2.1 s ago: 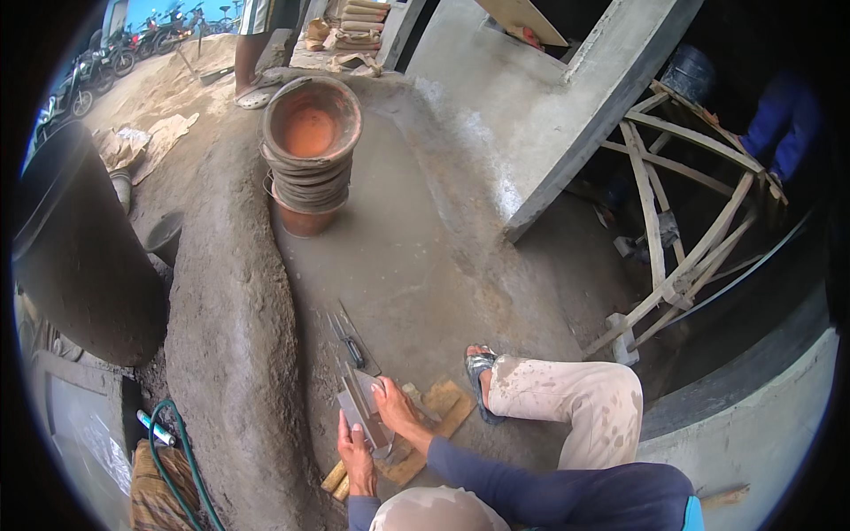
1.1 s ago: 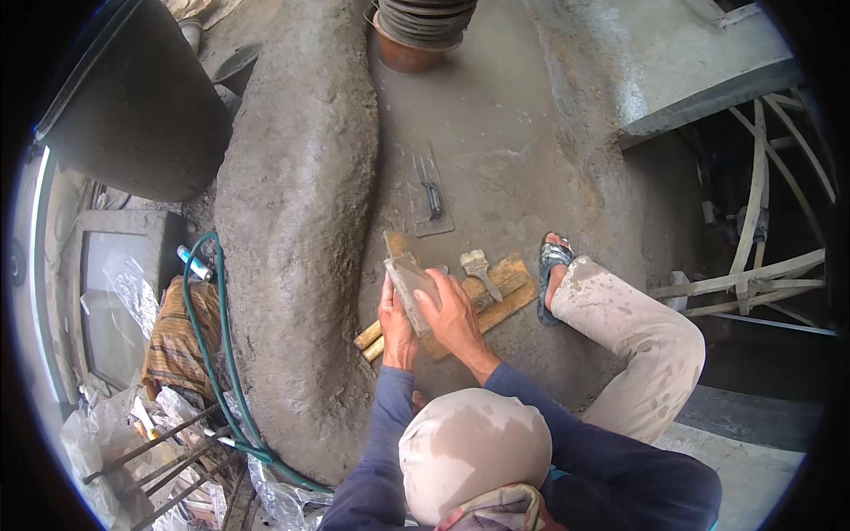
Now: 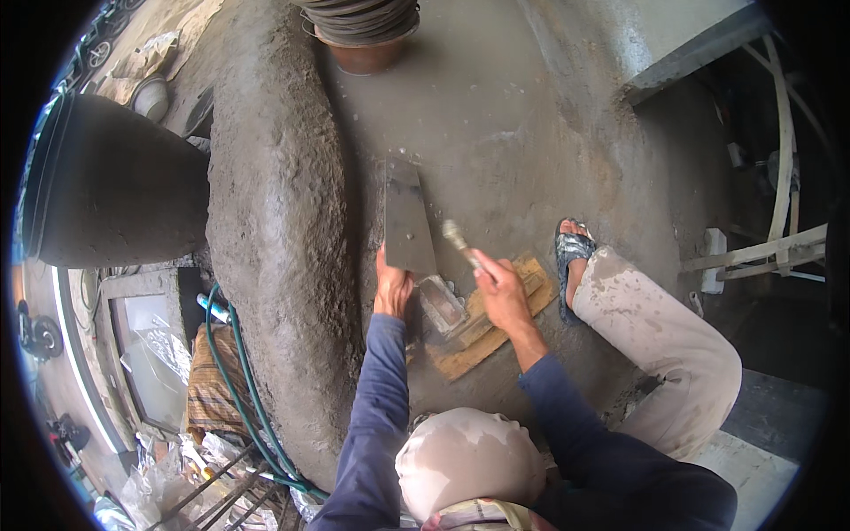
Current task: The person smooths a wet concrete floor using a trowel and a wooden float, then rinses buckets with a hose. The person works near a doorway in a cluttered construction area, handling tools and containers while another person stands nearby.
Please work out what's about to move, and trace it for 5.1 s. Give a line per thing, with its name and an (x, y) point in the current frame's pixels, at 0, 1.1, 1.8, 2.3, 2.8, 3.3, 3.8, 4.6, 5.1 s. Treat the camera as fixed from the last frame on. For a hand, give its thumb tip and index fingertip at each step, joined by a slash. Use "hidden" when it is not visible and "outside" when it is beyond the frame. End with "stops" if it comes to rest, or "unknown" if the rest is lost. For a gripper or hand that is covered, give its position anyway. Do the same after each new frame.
rectangular steel finishing trowel: (408, 222) (416, 293) (425, 280) (410, 287) (410, 290) (400, 307) (402, 294) (404, 300) (412, 289)
worn paintbrush: (460, 243) (403, 235) (426, 222) (402, 249) (435, 219) (451, 235) (432, 240) (425, 253) (436, 239)
left hand: (400, 236)/(405, 227) (403, 294)/(411, 282) (412, 303)/(419, 294) (398, 301)/(382, 282) (414, 314)/(396, 288) (397, 326)/(389, 302) (404, 308)/(409, 283) (404, 313)/(412, 285) (409, 314)/(417, 284)
right hand: (479, 273)/(478, 254) (416, 256)/(413, 240) (442, 240)/(435, 222) (427, 264)/(421, 248) (451, 249)/(442, 235) (473, 252)/(469, 235) (438, 255)/(436, 251) (431, 259)/(429, 255) (451, 246)/(445, 241)

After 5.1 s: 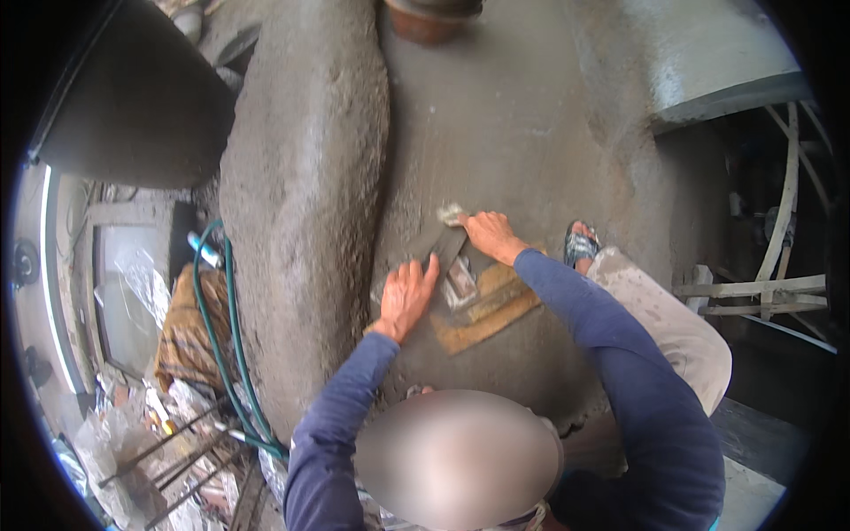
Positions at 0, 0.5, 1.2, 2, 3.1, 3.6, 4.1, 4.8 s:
rectangular steel finishing trowel: (429, 258) (436, 249) (417, 271) (417, 262) (415, 280) (420, 271) (425, 268) (288, 259)
worn paintbrush: (456, 216) (494, 108) (447, 241) (423, 213) (404, 261) (432, 247) (455, 256) (398, 223)
left hand: (420, 282)/(433, 254) (423, 280)/(438, 252) (416, 284)/(427, 258) (406, 287)/(415, 258) (418, 299)/(413, 269) (413, 298)/(411, 271) (415, 295)/(414, 268) (310, 255)/(314, 258)
right hand: (469, 225)/(463, 220) (494, 116)/(488, 115) (464, 252)/(462, 246) (440, 220)/(435, 210) (423, 252)/(417, 251) (450, 250)/(446, 244) (470, 264)/(470, 260) (425, 244)/(419, 227)

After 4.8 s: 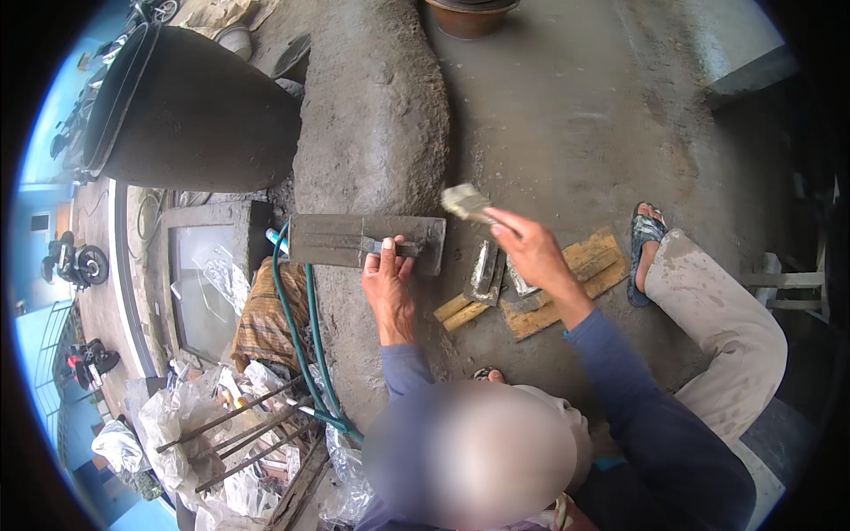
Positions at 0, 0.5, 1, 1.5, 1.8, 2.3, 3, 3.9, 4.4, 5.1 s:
rectangular steel finishing trowel: (368, 243) (367, 247) (381, 238) (384, 239) (366, 260) (379, 266) (372, 269) (376, 271) (376, 262) (379, 256)
worn paintbrush: (473, 207) (464, 229) (550, 215) (552, 235) stops
pointed trowel with wooden handle: (467, 313) (467, 313) (467, 313) (478, 317) (505, 323) (410, 297) (405, 252) (420, 210) (422, 248) (399, 257)
left hand: (389, 239)/(393, 242) (389, 243)/(393, 254) (403, 235)/(408, 251) (417, 254)/(415, 226) (379, 258)/(363, 244) (388, 260)/(373, 252) (399, 257)/(385, 262) (393, 259)/(379, 266) (386, 251)/(377, 257) (379, 231)/(376, 251)
right hand: (497, 226)/(491, 210) (478, 262)/(475, 236) (552, 234)/(556, 219) (470, 299)/(469, 300) (492, 348)/(499, 352) (497, 318)/(513, 309) (430, 296)/(444, 298) (444, 261)/(458, 261) (433, 296)/(441, 302) (417, 299)/(436, 293)

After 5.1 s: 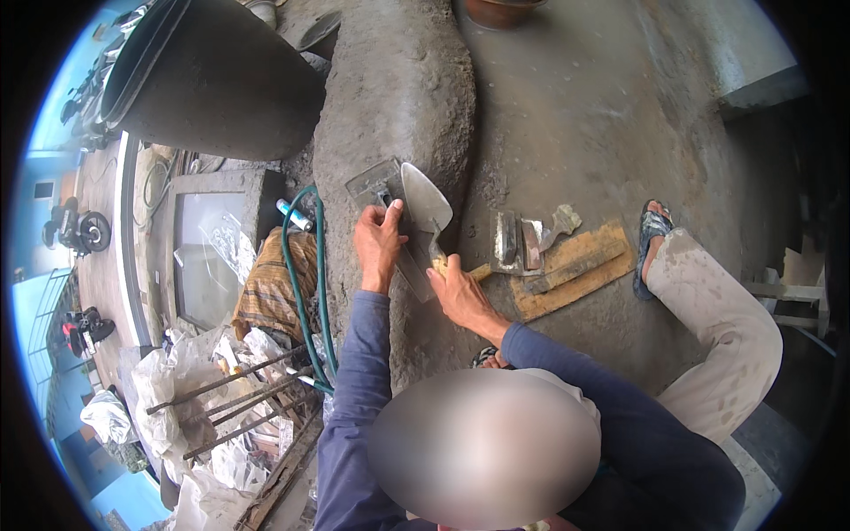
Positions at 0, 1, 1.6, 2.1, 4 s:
rectangular steel finishing trowel: (394, 226) (403, 235) (403, 228) (357, 247) (498, 268)
pointed trowel with wooden handle: (428, 212) (456, 277) (461, 271) (447, 238) (527, 228)
left hand: (397, 201)/(392, 221) (398, 210)/(391, 224) (404, 204)/(395, 220) (339, 235)/(341, 250) (494, 255)/(471, 237)
right hand: (430, 270)/(448, 268) (469, 327)/(482, 319) (475, 323)/(488, 318) (451, 292)/(465, 284) (530, 272)/(543, 248)

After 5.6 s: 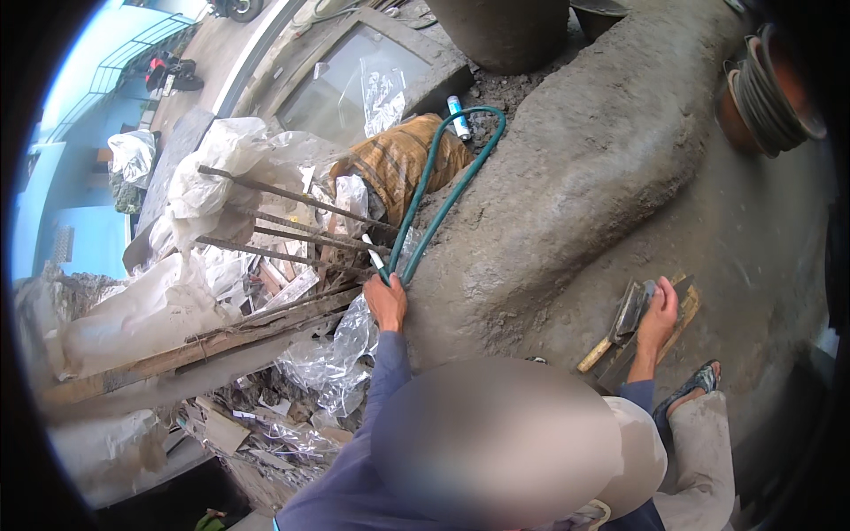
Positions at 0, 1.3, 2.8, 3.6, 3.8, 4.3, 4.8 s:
small wooden float: (626, 312) (626, 312) (626, 312) (626, 312) (626, 312) (640, 289) (615, 323)
rectangular steel finishing trowel: (671, 300) (661, 321) (674, 353) (671, 365) stops
green hose with white nozzle: (432, 232) (520, 301) (570, 357) (559, 348) (542, 346) (556, 346) (544, 351)
left hand: (394, 273)/(383, 277) (561, 396)/(558, 378) (575, 377)/(587, 352) (565, 367)/(575, 342) (559, 366)/(566, 342) (553, 375)/(563, 351) (562, 379)/(574, 356)
right hand: (664, 293)/(667, 283) (650, 337)/(644, 332) (678, 347)/(692, 350) (615, 296)/(644, 292) (607, 297)/(646, 290) (633, 292)/(647, 285) (638, 313)/(645, 312)

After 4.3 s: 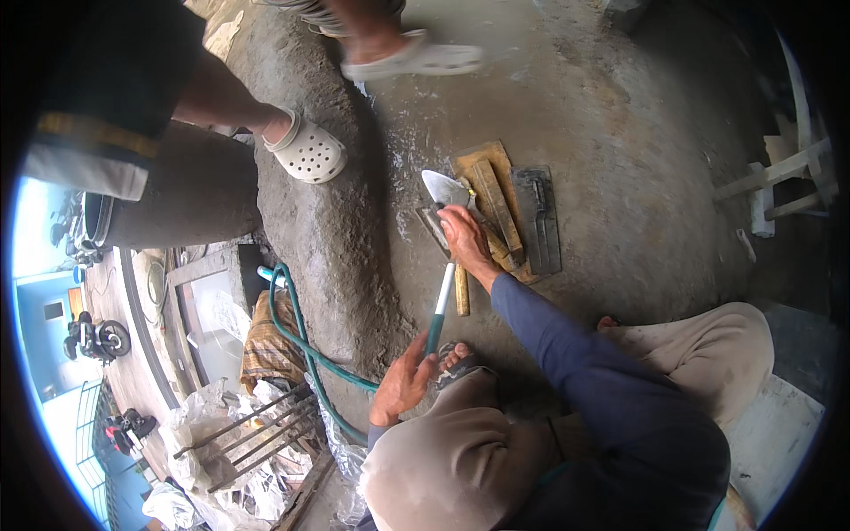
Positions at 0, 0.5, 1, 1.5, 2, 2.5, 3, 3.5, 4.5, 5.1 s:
small wooden float: (433, 228) (467, 260) (466, 261) (461, 260) (485, 260) (453, 287) stops
small wooden float: (452, 226) (454, 217) (473, 223) (464, 218) (479, 213) (447, 241) (428, 251) stops
rectangular steel finishing trowel: (538, 219) (538, 219) (538, 219) (538, 219) (538, 219) (538, 219) (532, 191) (525, 191) (536, 205) (536, 205)
large wooden float: (495, 208) (495, 208) (495, 208) (495, 208) (495, 208) (495, 208) (495, 208) (495, 208) (488, 203) (482, 222)
left hand: (428, 363)/(422, 340) (436, 358)/(431, 333) (432, 367)/(433, 341) (435, 374)/(440, 344) (429, 363)/(427, 341) (427, 317)/(416, 308) (436, 324)/(434, 315) (430, 337)/(432, 326) (440, 357)/(449, 348) (425, 336)/(428, 327)
right hand: (434, 236)/(435, 218) (467, 233)/(475, 223) (503, 223)/(481, 221) (492, 221)/(470, 221) (507, 217)/(492, 219) (459, 258)/(469, 247) (542, 193)/(551, 170) (529, 190)/(533, 173) (524, 208)/(500, 216) (511, 220)/(486, 227)

